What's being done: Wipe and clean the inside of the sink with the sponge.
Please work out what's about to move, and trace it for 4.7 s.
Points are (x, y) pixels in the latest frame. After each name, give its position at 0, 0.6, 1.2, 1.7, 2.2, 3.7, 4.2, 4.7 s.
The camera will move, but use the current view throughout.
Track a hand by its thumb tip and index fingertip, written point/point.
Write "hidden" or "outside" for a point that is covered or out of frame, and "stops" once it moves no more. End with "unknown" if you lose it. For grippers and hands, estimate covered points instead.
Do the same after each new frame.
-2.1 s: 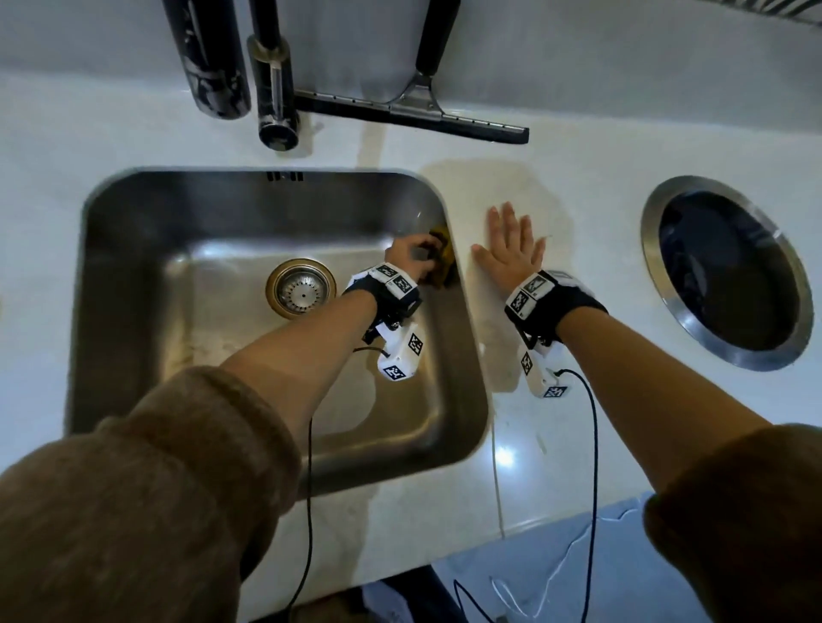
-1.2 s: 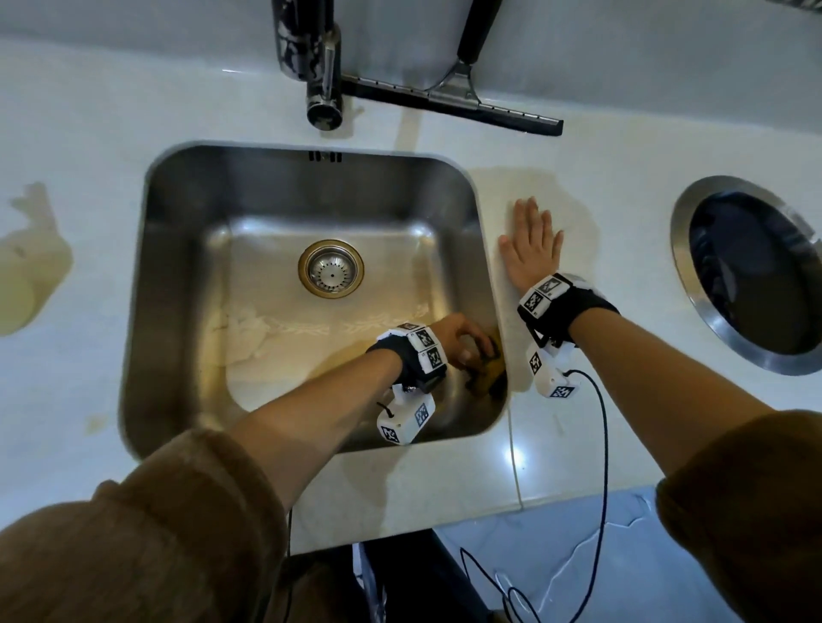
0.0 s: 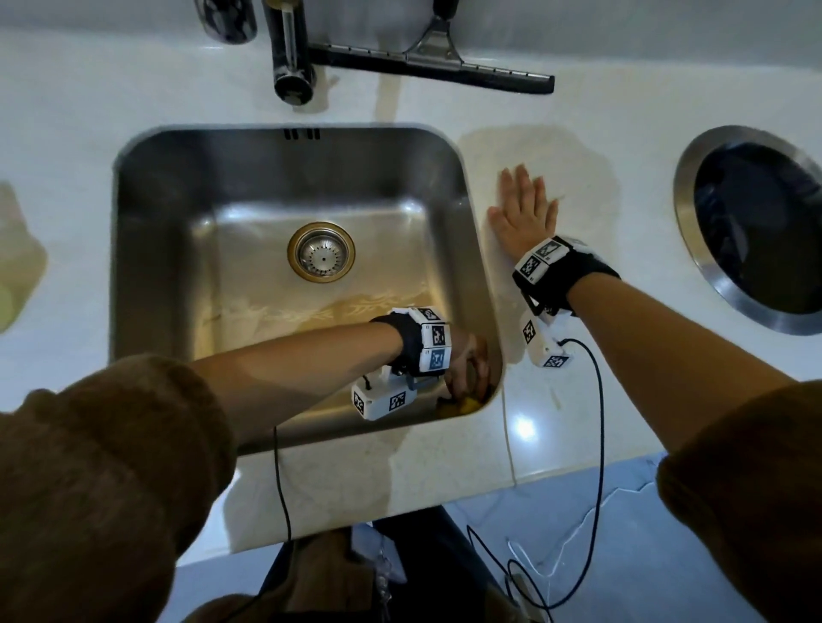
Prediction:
yellow and green sponge: (462, 399) (371, 401) (357, 338) (426, 380) (412, 410) (384, 401) (290, 424) (187, 450)
left hand: (463, 411)/(480, 410) (363, 387)/(388, 389) (354, 325)/(344, 304) (196, 242)/(136, 176) (187, 221)/(112, 149) (182, 214)/(112, 154) (187, 215)/(113, 155) (174, 208)/(113, 152)
right hand: (495, 211)/(507, 171) (441, 235)/(431, 215) (354, 343)/(341, 310) (406, 370)/(416, 356) (419, 411)/(408, 404) (384, 387)/(379, 384) unknown

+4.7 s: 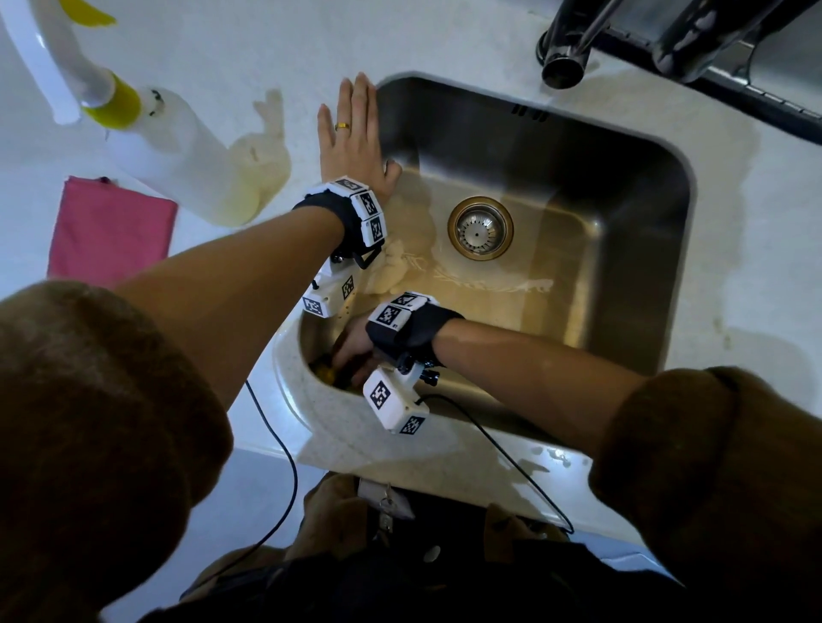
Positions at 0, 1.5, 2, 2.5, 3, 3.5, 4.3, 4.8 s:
yellow and green sponge: (333, 370) hidden hidden (455, 395) (349, 368) (404, 271) (503, 197) (452, 179)
left hand: (394, 153)/(367, 85) (393, 150)/(366, 86) (397, 150)/(366, 87) (390, 144)/(366, 81) (387, 144)/(364, 82) (384, 142)/(367, 80) (498, 185)/(496, 196) (445, 152)/(437, 183)

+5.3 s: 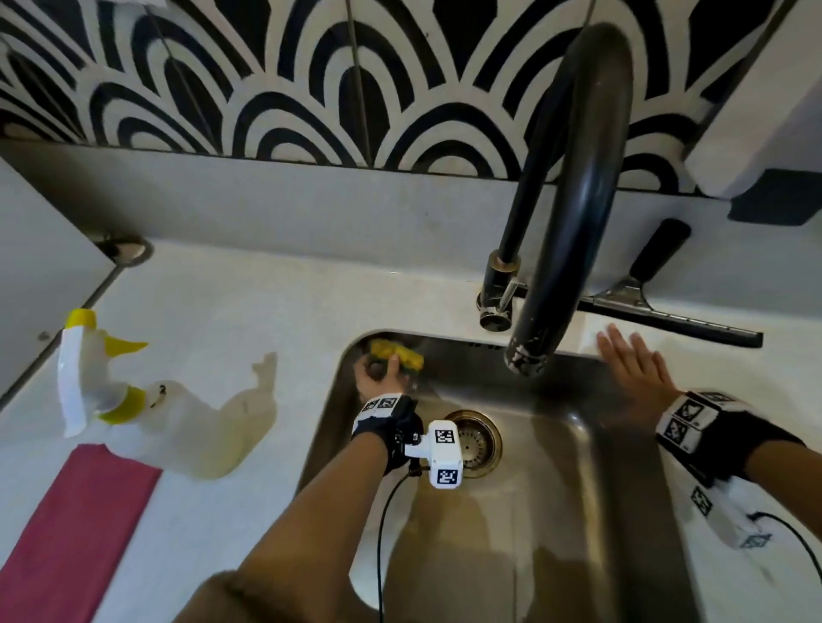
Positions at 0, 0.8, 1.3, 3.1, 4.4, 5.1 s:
yellow and green sponge: (396, 356) (452, 361) (454, 357) (513, 432) (426, 366) (440, 385)
left hand: (398, 359)/(379, 354) (454, 365)/(444, 348) (448, 361)/(447, 349) (504, 428)/(508, 414) (423, 373)/(421, 363) (434, 394)/(435, 381)
right hand: (582, 419)/(602, 336) (580, 423)/(600, 334) (589, 412)/(601, 332) (617, 419)/(598, 336) (589, 409)/(575, 326) (588, 409)/(576, 326)

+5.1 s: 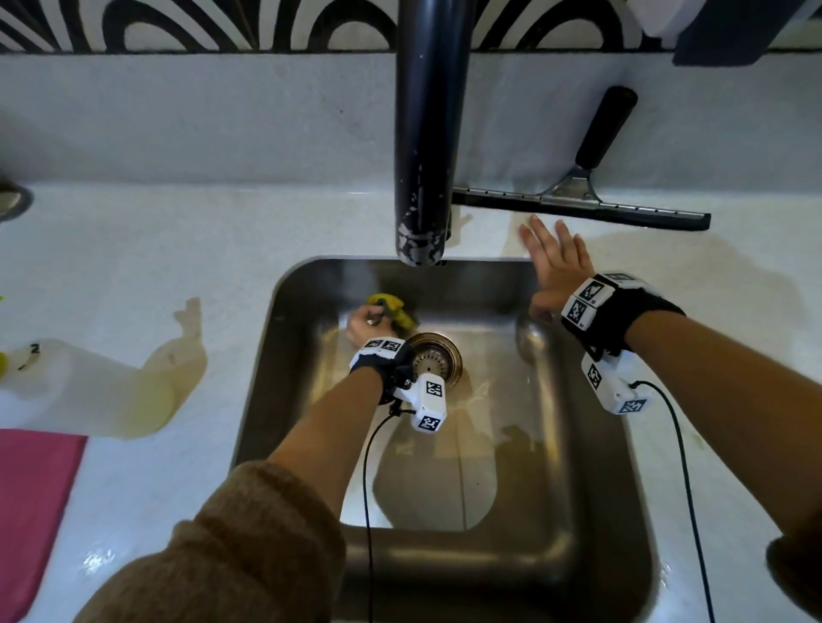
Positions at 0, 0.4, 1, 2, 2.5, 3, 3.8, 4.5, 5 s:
yellow and green sponge: (392, 311) (397, 304) (406, 294) (519, 298) (559, 379) (476, 378) (496, 354) (510, 341) (455, 330)
right hand: (538, 313)/(523, 229) (534, 307)/(523, 229) (538, 310)/(521, 230) (530, 305)/(522, 228) (534, 303)/(521, 226) (492, 339)/(488, 336) (494, 333)/(489, 357) (504, 364)/(515, 345) (460, 346)/(458, 339)

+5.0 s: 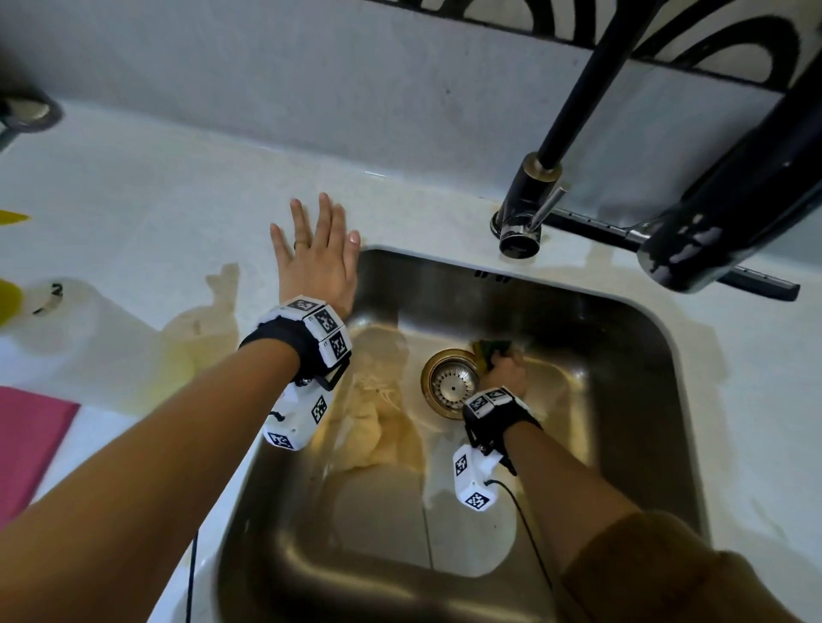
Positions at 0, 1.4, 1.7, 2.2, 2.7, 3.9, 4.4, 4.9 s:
yellow and green sponge: (491, 352) (427, 349) (478, 344) (435, 340) (405, 339) (323, 458) (310, 545) (429, 385)
right hand: (494, 370)/(491, 362) (429, 360)/(428, 355) (470, 342)/(479, 339) (440, 355)/(440, 339) (412, 351)/(407, 336) (330, 459)/(338, 455) (311, 554)/(321, 531) (441, 396)/(424, 378)

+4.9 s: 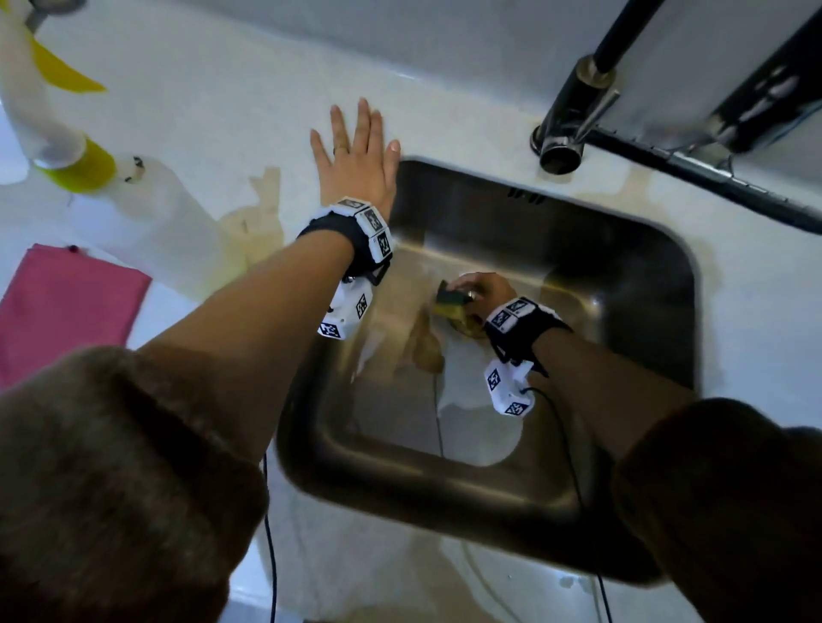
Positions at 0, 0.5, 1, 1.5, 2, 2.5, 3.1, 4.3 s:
yellow and green sponge: (452, 303) (459, 274) (419, 308) (403, 364) (390, 421) (402, 427) (419, 270) (392, 470)
right hand: (463, 314)/(448, 296) (443, 273)/(456, 267) (434, 322)/(417, 305) (408, 366)/(409, 356) (410, 428)/(388, 419) (414, 432)/(390, 426) (428, 276)/(427, 259) (394, 461)/(385, 454)

